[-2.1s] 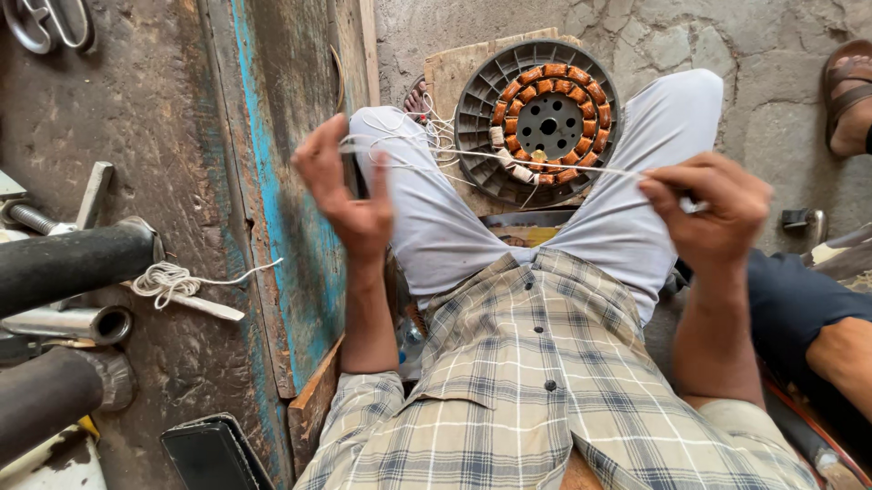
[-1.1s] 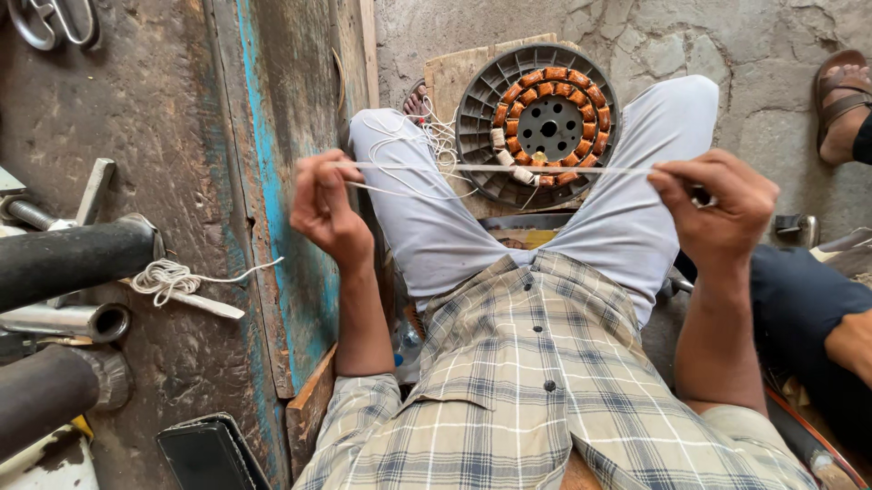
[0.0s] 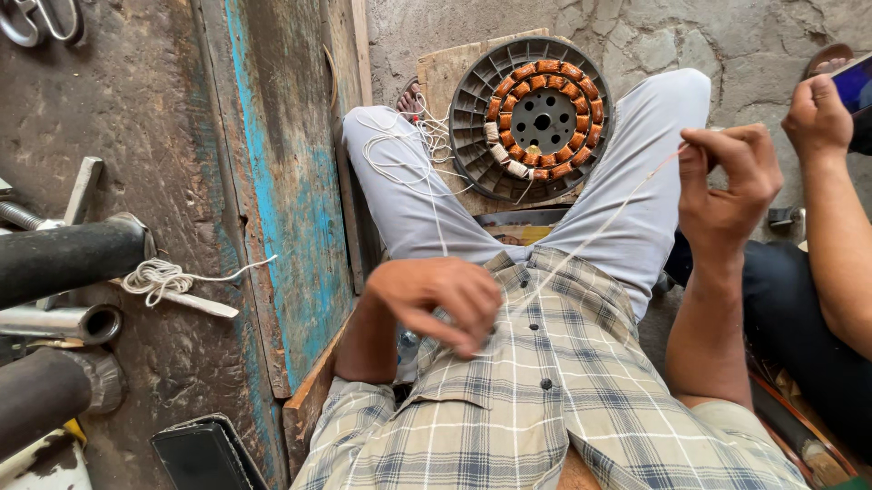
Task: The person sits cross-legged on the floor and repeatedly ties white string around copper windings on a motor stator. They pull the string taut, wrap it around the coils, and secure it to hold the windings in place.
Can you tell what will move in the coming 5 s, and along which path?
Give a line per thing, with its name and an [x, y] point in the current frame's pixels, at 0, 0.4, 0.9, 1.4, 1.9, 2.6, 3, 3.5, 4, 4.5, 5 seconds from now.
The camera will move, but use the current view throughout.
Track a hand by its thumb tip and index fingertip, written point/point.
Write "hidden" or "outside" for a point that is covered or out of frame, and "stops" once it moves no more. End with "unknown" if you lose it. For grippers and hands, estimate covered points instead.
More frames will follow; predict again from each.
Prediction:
long white string: [439, 231] [484, 264] [503, 276] [504, 275] [503, 275] [503, 276] [503, 276] [506, 275] [554, 163] [518, 208] [517, 180]
left hand: [469, 348]/[480, 345] [502, 210]/[499, 179] [534, 234]/[530, 222] [533, 225]/[521, 214] [495, 199]/[504, 203] [520, 197]/[519, 186] [522, 197]/[521, 186] [536, 196]/[539, 179] [537, 218]/[532, 208] [526, 276]/[536, 274] [492, 202]/[514, 213]
right hand: [675, 145]/[675, 137] [563, 240]/[553, 216] [561, 234]/[562, 220] [546, 229]/[550, 205] [556, 201]/[565, 191] [590, 168]/[604, 168] [581, 168]/[599, 172] [555, 147]/[562, 138] [550, 195]/[565, 169] [566, 292]/[561, 244] [617, 181]/[666, 121]

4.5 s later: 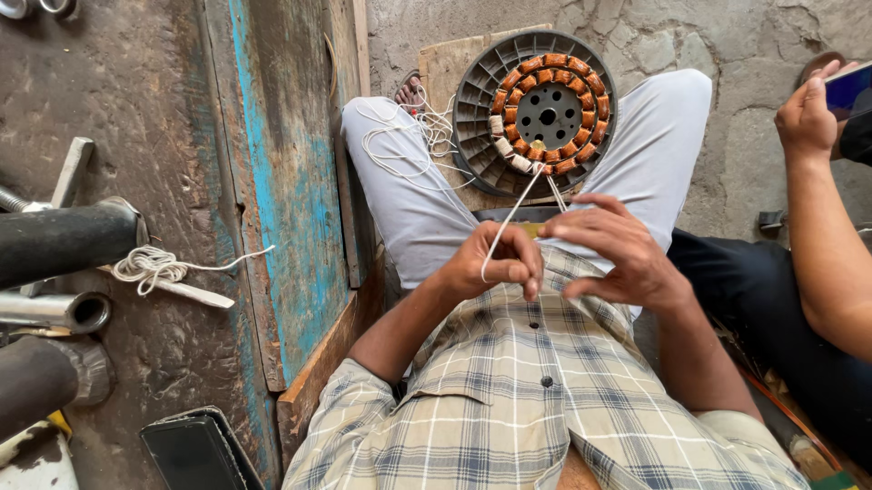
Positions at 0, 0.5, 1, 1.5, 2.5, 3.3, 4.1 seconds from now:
long white string: [518, 204] [516, 176] [519, 173] [527, 169] [528, 171] [521, 185] [535, 177]
left hand: [525, 272]/[534, 271] [491, 198]/[514, 210] [499, 209]/[509, 218] [505, 208]/[516, 214] [518, 210]/[530, 215] [512, 216]/[521, 217] [523, 210]/[532, 207]
right hand: [564, 289]/[560, 241] [616, 180]/[666, 121] [670, 134]/[746, 80] [736, 101]/[802, 78] [833, 88]/[834, 92] [582, 216]/[583, 210] [739, 81]/[789, 59]

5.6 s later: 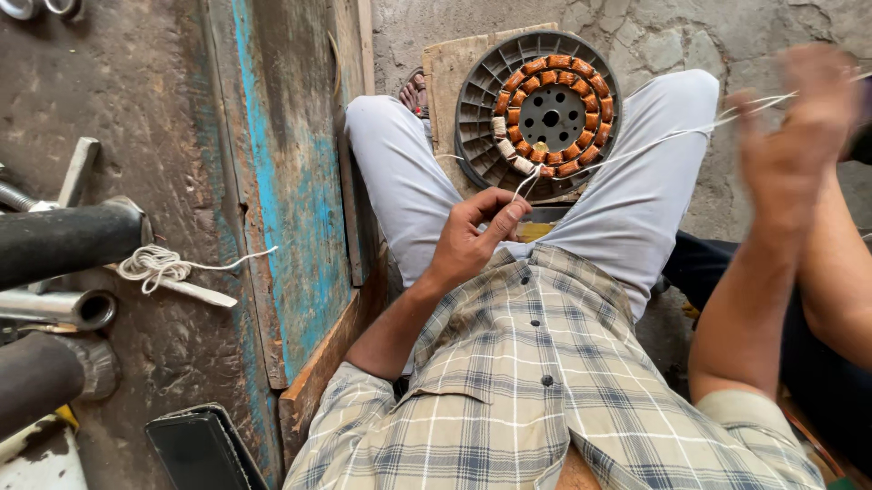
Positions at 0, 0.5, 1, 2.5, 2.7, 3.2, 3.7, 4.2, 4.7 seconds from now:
long white string: [599, 165] [629, 156] [628, 159] [608, 120] [608, 121] [609, 116] [608, 118] [600, 109] [609, 111]
left hand: [518, 210]/[528, 209] [512, 210]/[521, 211] [512, 207]/[519, 209] [533, 189]/[534, 172] [531, 183]/[533, 170] [536, 184]/[538, 168] [535, 185]/[531, 164] [543, 183]/[536, 170] [539, 185]/[536, 168]
right hand: [722, 106]/[778, 64] [717, 132]/[748, 88] [719, 110]/[762, 80] [538, 204]/[554, 202] [540, 203]/[556, 201] [541, 202]/[555, 196] [549, 193]/[554, 196] [539, 157]/[554, 155] [555, 150]/[572, 149]

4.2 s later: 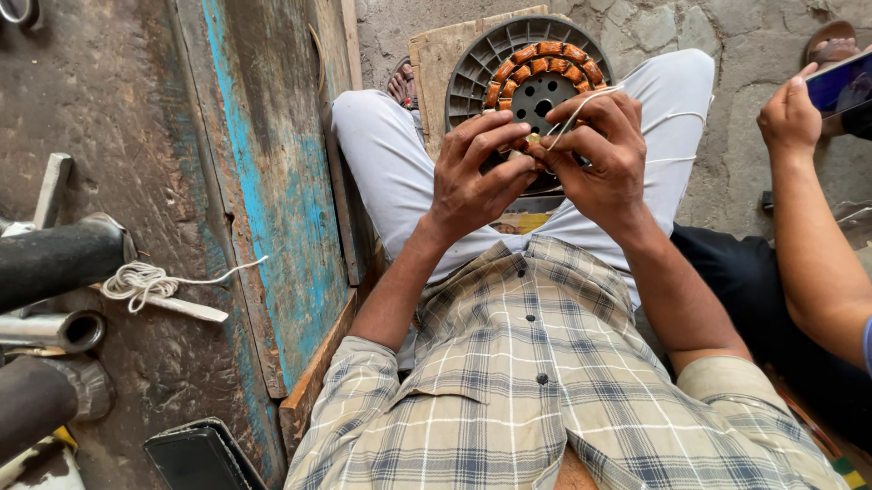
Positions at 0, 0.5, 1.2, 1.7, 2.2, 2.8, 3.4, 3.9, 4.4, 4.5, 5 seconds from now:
long white string: [593, 95] [602, 97] [690, 132] [560, 211] [608, 175] [624, 148] [624, 161] [623, 169] [632, 153] [635, 145] [584, 256]
left hand: [537, 174]/[530, 161] [533, 175]/[530, 159] [551, 175]/[538, 161] [545, 178]/[533, 159] [540, 178]/[533, 160] [538, 188]/[524, 170] [524, 174]/[524, 164] outside [579, 277]/[597, 249] [534, 238]/[541, 217] [538, 269]/[535, 247]
right hand: [532, 147]/[547, 145] [548, 139]/[566, 138] [807, 111]/[862, 74] [554, 240]/[552, 225] [545, 228]/[538, 246] [551, 229]/[543, 250] [539, 227]/[537, 246] [547, 221]/[535, 240] [545, 195]/[548, 189] [537, 201]/[543, 192] [632, 271]/[625, 264]

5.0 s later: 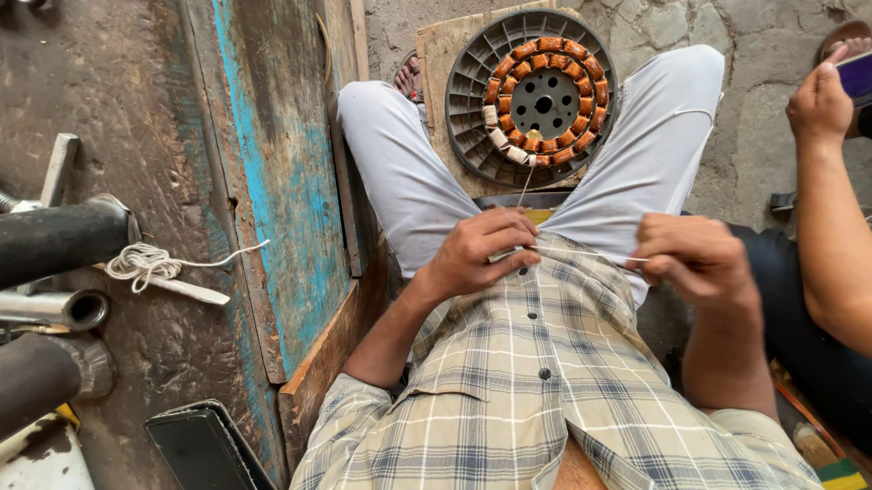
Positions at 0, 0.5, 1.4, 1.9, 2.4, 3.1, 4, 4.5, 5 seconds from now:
long white string: [586, 253] [636, 187] [525, 120] [502, 150] [489, 162] [467, 141] [448, 176] [424, 135] [420, 137]
left hand: [540, 265]/[538, 243] [531, 266]/[534, 232] [366, 141]/[350, 123] [333, 160]/[352, 153] [394, 157]/[406, 160] [420, 155]/[392, 126] [433, 192]/[441, 194] [466, 195]/[474, 194] [494, 223]/[495, 205]
right hand: [635, 269]/[627, 262] [540, 258]/[552, 243] [712, 103]/[726, 99] [665, 143]/[681, 135] [604, 170]/[615, 159] [596, 180]/[607, 173] [600, 195]/[610, 187] [582, 192]/[593, 179] [561, 203]/[570, 192]

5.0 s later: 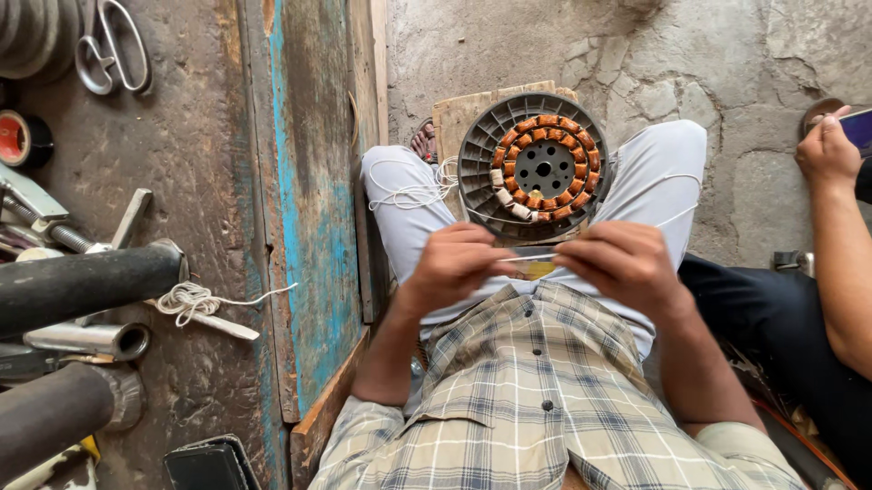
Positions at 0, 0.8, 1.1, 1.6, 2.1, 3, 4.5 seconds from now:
long white string: [433, 193] [443, 207] [426, 195] [462, 252] [422, 195] stops
left hand: [501, 273]/[502, 256] [407, 208]/[384, 185] [521, 276]/[523, 252] [395, 286]/[422, 284] [525, 333]/[508, 323] [533, 274]/[530, 260] [520, 253]/[520, 237]
right hand: [564, 256]/[572, 246] [606, 226]/[615, 217] [546, 266]/[551, 250] [642, 200]/[648, 193] [742, 160]/[743, 143] [573, 261]/[575, 247] [588, 246]/[595, 237]

